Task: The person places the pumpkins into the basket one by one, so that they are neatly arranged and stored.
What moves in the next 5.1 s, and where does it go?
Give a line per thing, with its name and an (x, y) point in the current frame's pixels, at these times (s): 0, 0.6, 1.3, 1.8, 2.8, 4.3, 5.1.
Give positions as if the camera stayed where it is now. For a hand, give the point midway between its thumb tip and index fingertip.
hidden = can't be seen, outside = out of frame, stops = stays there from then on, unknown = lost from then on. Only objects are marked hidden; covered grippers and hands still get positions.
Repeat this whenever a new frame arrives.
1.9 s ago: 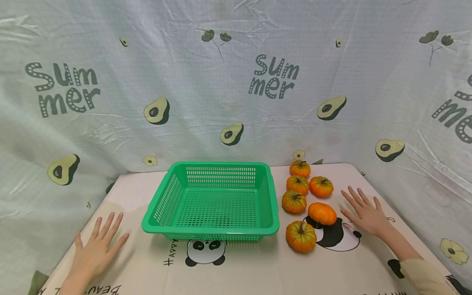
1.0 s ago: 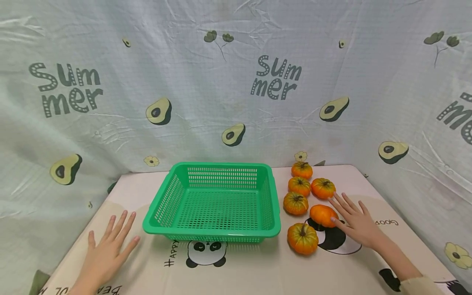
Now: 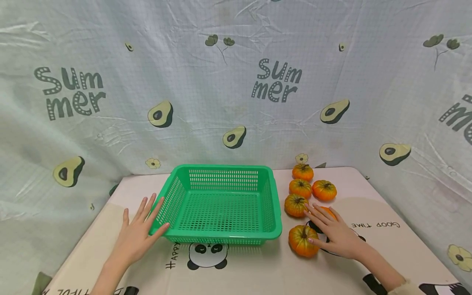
small orange pumpkin: (303, 241) (303, 241) (301, 239) (301, 235) (294, 203) (257, 181) (252, 190)
right hand: (302, 225) (295, 235) (290, 237) (290, 231) (285, 198) (247, 180) (245, 191)

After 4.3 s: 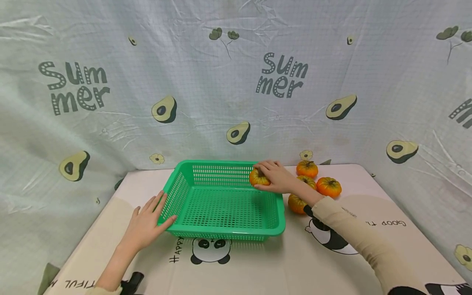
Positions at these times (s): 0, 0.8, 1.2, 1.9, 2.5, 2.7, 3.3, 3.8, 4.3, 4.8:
small orange pumpkin: (260, 178) (256, 187) (254, 189) (254, 193) stops
right hand: (251, 177) (248, 188) (247, 190) (246, 190) (258, 186) (267, 188) (299, 197) (316, 211) (318, 221) (321, 218)

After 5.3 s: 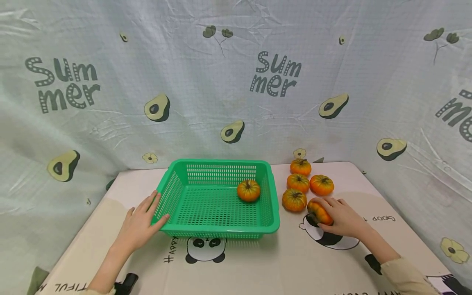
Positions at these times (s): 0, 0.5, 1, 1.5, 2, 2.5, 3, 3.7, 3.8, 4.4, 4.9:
small orange pumpkin: (320, 211) (321, 210) (323, 210) (324, 210) (322, 209) (314, 206) (298, 200) (277, 194) (272, 194) (254, 197) (249, 204)
right hand: (312, 213) (312, 208) (312, 211) (313, 209) (312, 209) (304, 204) (290, 197) (267, 191) (262, 192) (245, 198) (240, 206)

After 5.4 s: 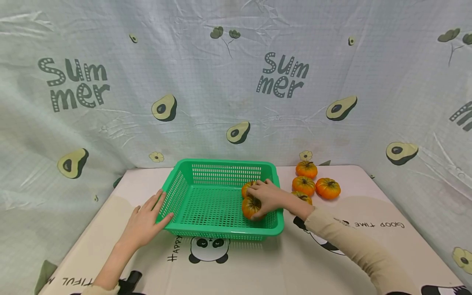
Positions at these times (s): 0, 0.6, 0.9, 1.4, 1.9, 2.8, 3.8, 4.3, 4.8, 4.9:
right hand: (246, 207) (245, 209) (246, 208) (250, 198) (266, 199) (307, 191) (335, 180) (324, 184) stops

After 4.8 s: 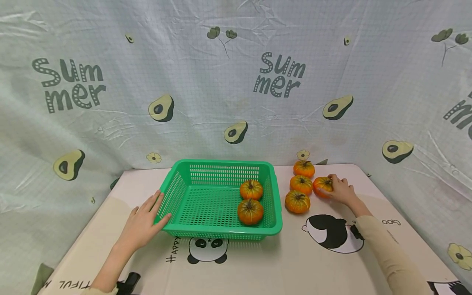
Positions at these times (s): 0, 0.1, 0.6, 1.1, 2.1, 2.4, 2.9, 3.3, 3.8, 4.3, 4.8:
small orange pumpkin: (324, 187) (324, 187) (324, 186) (325, 187) (324, 189) (322, 190) (311, 190) (302, 188) (291, 186) (274, 180) (250, 167)
right hand: (321, 185) (321, 184) (319, 184) (321, 186) (319, 187) (314, 188) (305, 186) (296, 185) (284, 182) (265, 178) (241, 166)

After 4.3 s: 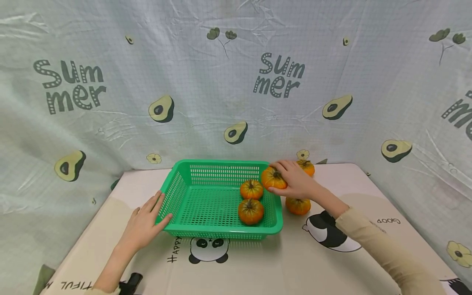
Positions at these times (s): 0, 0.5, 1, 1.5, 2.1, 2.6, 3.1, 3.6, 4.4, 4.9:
small orange pumpkin: (274, 179) (251, 167) (227, 157) (221, 167) (223, 181) (228, 187) stops
right hand: (266, 177) (242, 165) (219, 154) (213, 165) (215, 179) (218, 185) (219, 186) (218, 183) (219, 175) (239, 181)

